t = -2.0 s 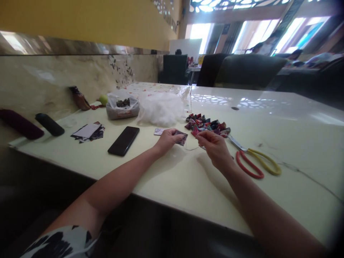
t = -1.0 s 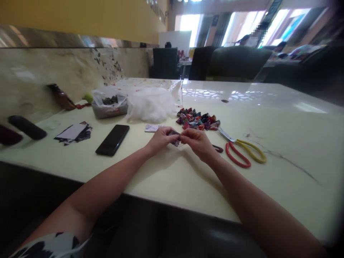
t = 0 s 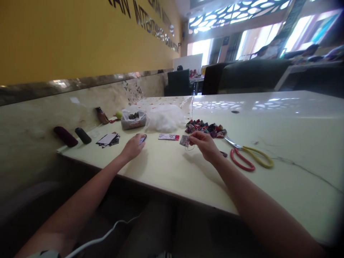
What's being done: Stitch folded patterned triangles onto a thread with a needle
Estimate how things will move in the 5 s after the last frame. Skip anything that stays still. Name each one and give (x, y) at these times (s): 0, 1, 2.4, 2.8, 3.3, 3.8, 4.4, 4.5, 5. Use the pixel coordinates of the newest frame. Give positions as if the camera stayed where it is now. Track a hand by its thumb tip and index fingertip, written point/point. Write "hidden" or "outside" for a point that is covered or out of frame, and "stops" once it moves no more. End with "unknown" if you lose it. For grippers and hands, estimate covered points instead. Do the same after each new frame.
left hand: (146, 143)/(147, 139) (187, 139)/(185, 142) (184, 137)/(181, 140) stops

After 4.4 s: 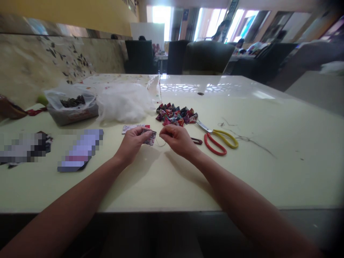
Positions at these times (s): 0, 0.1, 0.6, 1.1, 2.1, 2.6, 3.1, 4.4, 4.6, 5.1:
small patterned fabric piece: (151, 138) (151, 138) (151, 139) (152, 138) (152, 140) (152, 140) (155, 143) (158, 147) (156, 144) (151, 139)
sewing needle with thread: (159, 135) (159, 135) (159, 135) (158, 134) (157, 134) (158, 135) (158, 136) (165, 128) (175, 119) (206, 109)
left hand: (156, 132)/(154, 133) (156, 132)/(154, 133) (156, 133)/(154, 134) (157, 133)/(154, 133) (157, 133)/(155, 134) (157, 135)/(155, 135) (160, 138)/(157, 138) (163, 143)/(160, 146) (162, 140)/(159, 141) (157, 135)/(153, 136)
right hand: (162, 135)/(162, 139) (162, 135)/(162, 139) (163, 135)/(162, 140) (161, 135)/(161, 139) (160, 135)/(155, 136) (160, 136)/(158, 138) (158, 137)/(158, 137) (159, 129)/(163, 133) (172, 116)/(177, 118) (206, 99)/(202, 102)

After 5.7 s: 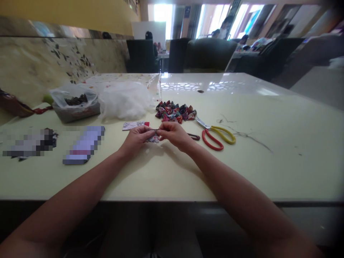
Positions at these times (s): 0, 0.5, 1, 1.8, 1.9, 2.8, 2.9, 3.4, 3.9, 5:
right hand: (154, 133)/(159, 135) (160, 128)/(161, 132) (158, 129)/(159, 133) (159, 131)/(159, 136) (158, 131)/(159, 136) (156, 130)/(154, 132) (156, 130)/(154, 132) (156, 130)/(154, 132) (154, 131)/(157, 133) (157, 122)/(162, 127)

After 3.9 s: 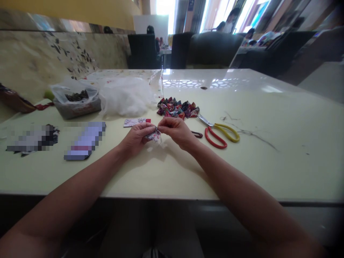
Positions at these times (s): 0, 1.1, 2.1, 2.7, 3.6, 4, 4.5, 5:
small patterned fabric piece: (154, 135) (157, 140) (148, 129) (156, 133) stops
sewing needle with thread: (157, 128) (162, 122) (195, 103) (162, 125) (158, 127) stops
left hand: (158, 127)/(156, 129) (161, 133)/(159, 135) (152, 123)/(148, 125) (158, 128)/(155, 130) stops
right hand: (156, 128)/(159, 130) (159, 119)/(165, 123) (195, 95)/(196, 104) (157, 127)/(165, 131) (158, 127)/(160, 131) (161, 127)/(162, 130) stops

